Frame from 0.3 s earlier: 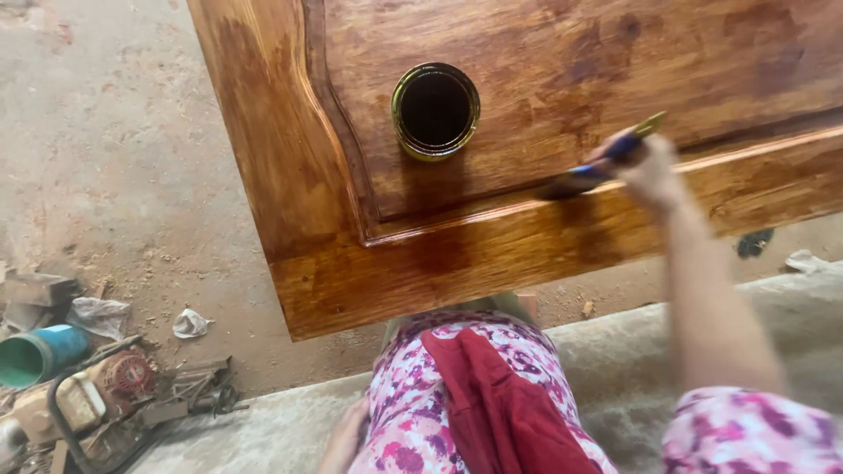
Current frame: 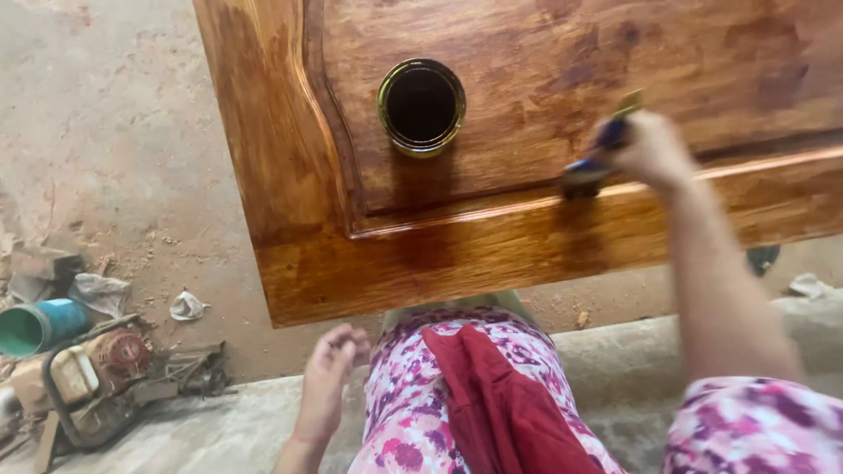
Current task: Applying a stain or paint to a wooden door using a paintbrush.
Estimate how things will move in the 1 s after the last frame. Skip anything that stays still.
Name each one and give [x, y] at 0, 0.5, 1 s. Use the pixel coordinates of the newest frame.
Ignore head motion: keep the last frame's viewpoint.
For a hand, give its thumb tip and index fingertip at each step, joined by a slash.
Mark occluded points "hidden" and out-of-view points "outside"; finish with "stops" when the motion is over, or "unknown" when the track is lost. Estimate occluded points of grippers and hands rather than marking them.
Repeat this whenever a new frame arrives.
blue-handled paintbrush: [599, 153] [651, 147] [592, 186]
left hand: [350, 351]/[352, 329] [331, 248]/[292, 227] [382, 175]/[301, 136]
right hand: [595, 157]/[597, 142] [636, 150]/[651, 134] [604, 183]/[592, 164]

